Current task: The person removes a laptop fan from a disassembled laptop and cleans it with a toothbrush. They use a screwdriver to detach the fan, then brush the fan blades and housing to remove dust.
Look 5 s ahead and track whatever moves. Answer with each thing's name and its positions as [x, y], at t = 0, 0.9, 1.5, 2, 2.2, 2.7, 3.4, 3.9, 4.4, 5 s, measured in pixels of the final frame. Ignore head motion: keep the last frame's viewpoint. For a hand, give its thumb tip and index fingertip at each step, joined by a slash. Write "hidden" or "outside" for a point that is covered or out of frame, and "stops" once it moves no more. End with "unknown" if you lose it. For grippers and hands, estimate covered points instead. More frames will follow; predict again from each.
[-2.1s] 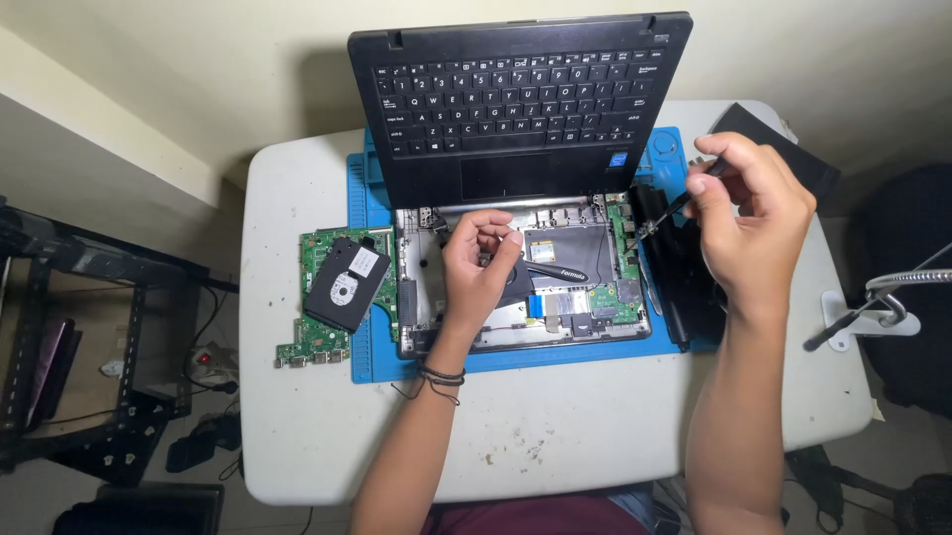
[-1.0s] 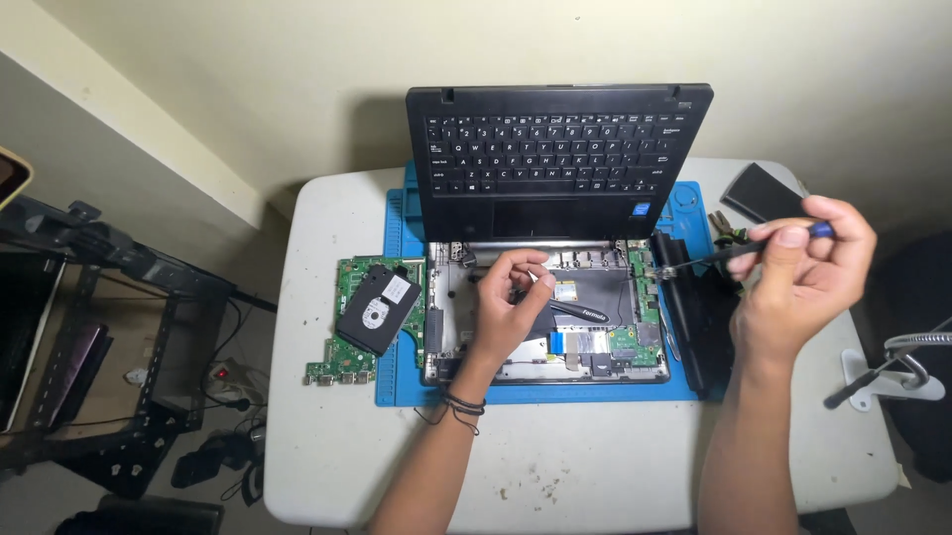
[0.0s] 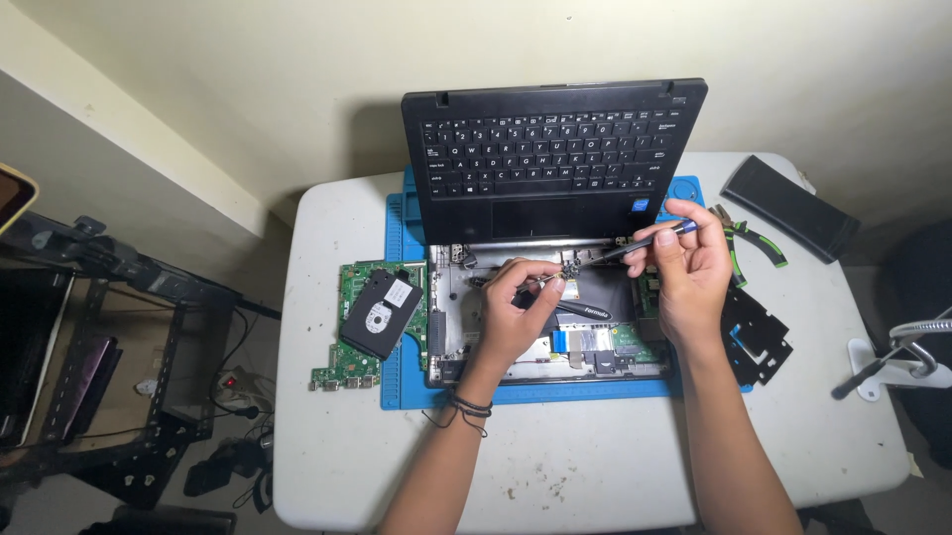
black screwdriver with blue cap: [632, 247] [638, 248] [638, 253] [637, 252] [639, 251] [641, 252] [673, 244] [680, 242] [692, 246] [733, 282]
left hand: [561, 278]/[561, 269] [562, 278]/[563, 272] [566, 286]/[565, 285] [561, 283]/[554, 278] [561, 281]/[560, 277] [564, 284]/[564, 282] [543, 272]/[531, 280] [546, 275]/[531, 281] [559, 284]/[543, 279] [565, 288]/[548, 264]
right hand: [666, 229]/[673, 204] [671, 229]/[674, 210] [673, 232]/[676, 213] [673, 233]/[675, 215] [673, 233]/[677, 214] [676, 234]/[680, 215] [722, 227]/[722, 211] [722, 225]/[724, 217] [734, 230]/[740, 219] [771, 250]/[773, 240]

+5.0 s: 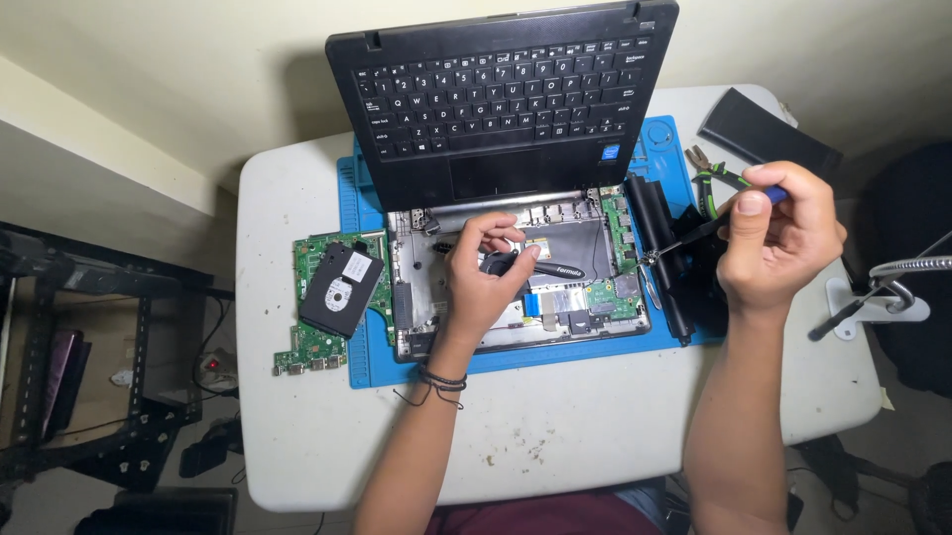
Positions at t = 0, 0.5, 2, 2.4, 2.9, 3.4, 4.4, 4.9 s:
black screwdriver with blue cap: [711, 227] [691, 229] [653, 237] [643, 244] [655, 228] [637, 234] [657, 226] [647, 237]
right hand: [751, 189]/[754, 178] [728, 191]/[724, 182] [656, 195]/[669, 182] [660, 198]/[663, 193] [688, 197]/[667, 176] [657, 213]/[641, 198] [661, 186]/[679, 166] [652, 194]/[665, 187]

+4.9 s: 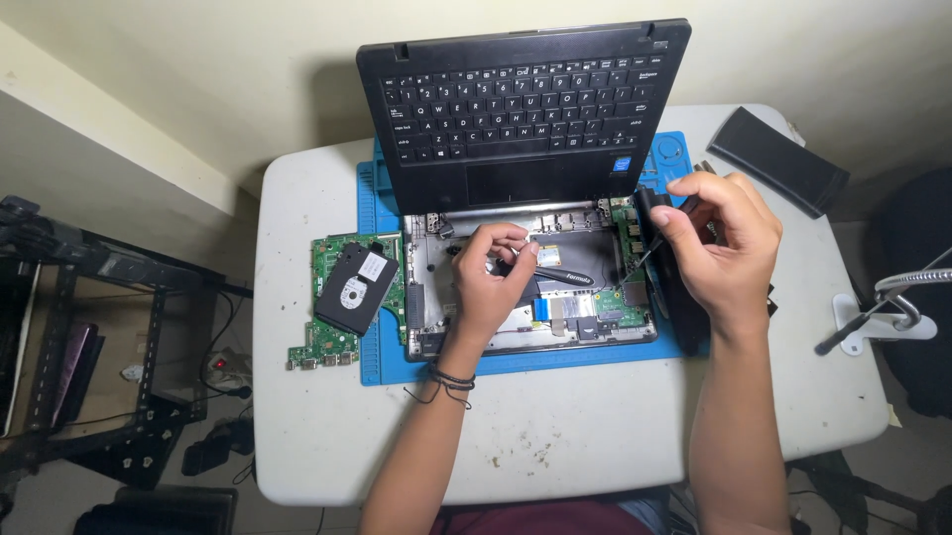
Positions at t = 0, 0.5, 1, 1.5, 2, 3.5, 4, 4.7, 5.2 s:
black screwdriver with blue cap: [656, 244] [657, 244] [661, 235] [719, 209] [625, 214] [622, 218] [624, 219] stops
small black laptop fan: [500, 265] [500, 266] [500, 266] [502, 270] [512, 269] stops
left hand: [530, 246]/[524, 239] [530, 246]/[525, 241] [530, 245]/[525, 241] [534, 254]/[535, 238] [547, 254]/[547, 240] [551, 260]/[551, 257] [549, 259]/[555, 245] [554, 259]/[556, 254] [554, 256]/[552, 253]
right hand: [661, 203]/[675, 196] [672, 204]/[672, 196] [673, 201]/[676, 188] [772, 180]/[791, 169] [665, 194]/[677, 181] [654, 195]/[666, 183] [658, 196]/[669, 181] [670, 196]/[678, 179] [667, 198]/[676, 178]

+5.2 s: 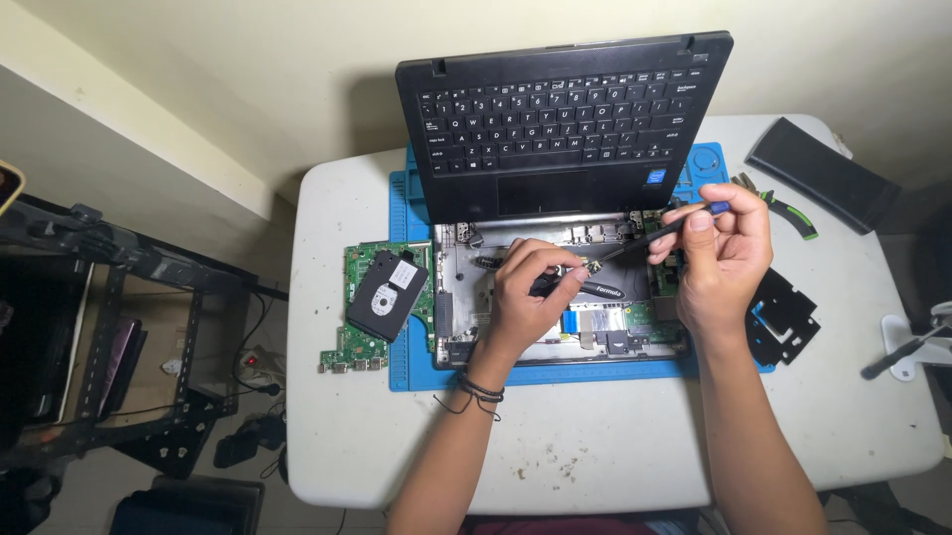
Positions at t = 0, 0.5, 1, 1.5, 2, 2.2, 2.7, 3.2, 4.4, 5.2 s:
black screwdriver with blue cap: [663, 230] [662, 230] [665, 231] [664, 231] [684, 227] [706, 222] [710, 221] [712, 223] [771, 241] [736, 279]
small black laptop fan: [544, 284] [548, 285] [548, 285] [549, 286] [532, 279] [525, 276] [524, 276] [524, 276] [543, 286] [541, 286]
left hand: [583, 267]/[581, 264] [585, 269]/[587, 264] [586, 270]/[589, 259] [585, 269]/[590, 263] [561, 263]/[566, 261] [551, 257]/[556, 256] [550, 256]/[555, 255] [552, 255]/[556, 254] [574, 274]/[572, 259] [569, 273]/[570, 259]
right hand: [702, 211]/[711, 191] [703, 210]/[713, 192] [703, 211]/[714, 192] [702, 212]/[711, 194] [729, 206]/[742, 193] [760, 202]/[772, 194] [760, 204]/[773, 196] [765, 206]/[776, 198] [831, 216]/[842, 200] [780, 234]/[766, 229]

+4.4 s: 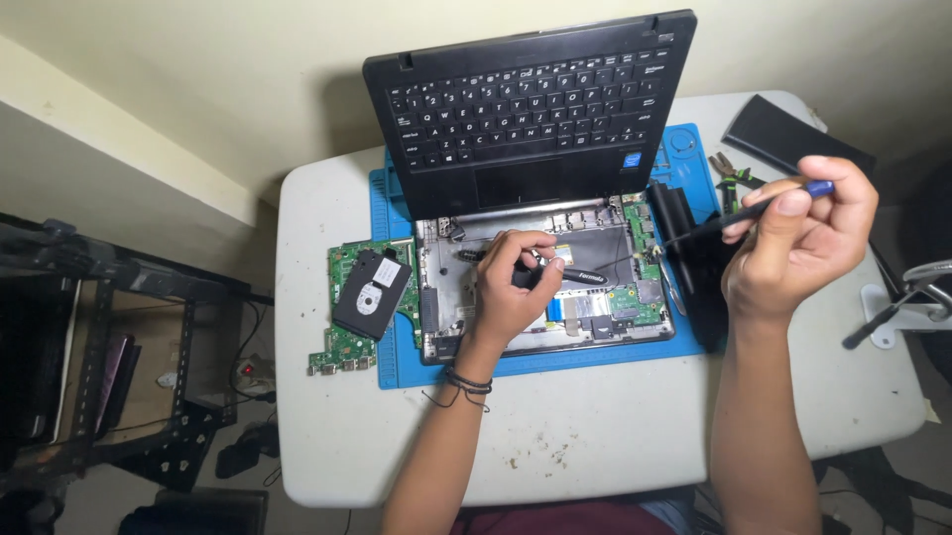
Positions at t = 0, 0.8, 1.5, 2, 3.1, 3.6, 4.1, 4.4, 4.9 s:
black screwdriver with blue cap: [744, 214] [712, 254] [702, 267] [695, 264] [688, 257] [681, 251] [675, 260] [682, 252] [689, 252]
right hand: [799, 185]/[809, 169] [751, 206]/[739, 202] [744, 244]/[722, 227] [715, 240]/[704, 227] [702, 214]/[695, 205] [686, 213]/[683, 204] [677, 210]/[680, 198] [700, 217]/[696, 200] [712, 216]/[712, 203]

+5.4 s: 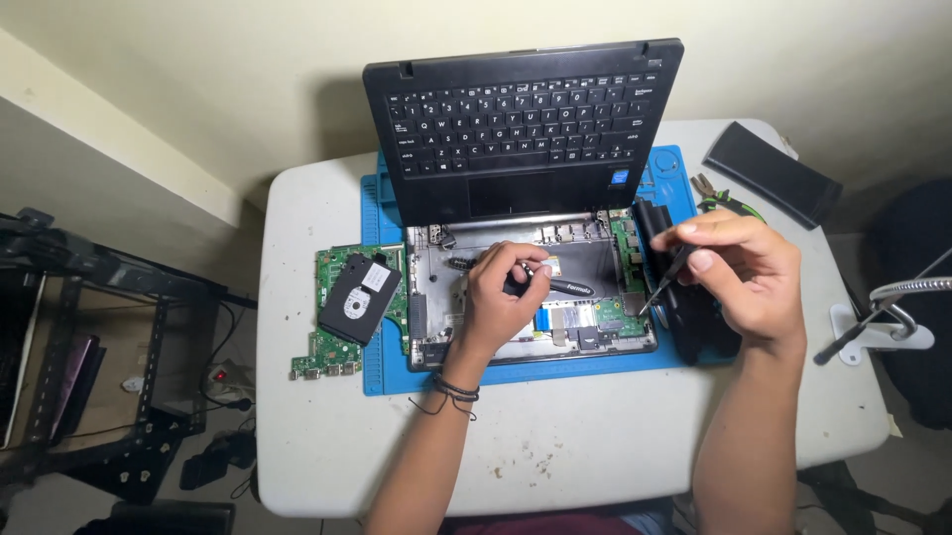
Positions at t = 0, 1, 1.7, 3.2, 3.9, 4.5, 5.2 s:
black screwdriver with blue cap: [671, 272] [661, 264] [668, 265] [630, 224] [557, 237] [509, 242] [509, 242]
small black laptop fan: [516, 281] [515, 280] [514, 282] [512, 284] [540, 299] [534, 300] [504, 288]
black toothbrush: [555, 284] [555, 284] [555, 284] [555, 284] [555, 284] [555, 284] [565, 265]
left hand: [543, 267]/[545, 262] [542, 265]/[544, 260] [544, 267]/[542, 258] [543, 267]/[541, 241] [559, 278]/[563, 282] [547, 276]/[556, 280] [520, 263]/[523, 267]
right hand: [695, 254]/[685, 238] [660, 230]/[692, 217] [656, 231]/[665, 214] [686, 201]/[718, 203] [602, 222]/[603, 213] [572, 261]/[571, 266] [578, 264]/[576, 258]

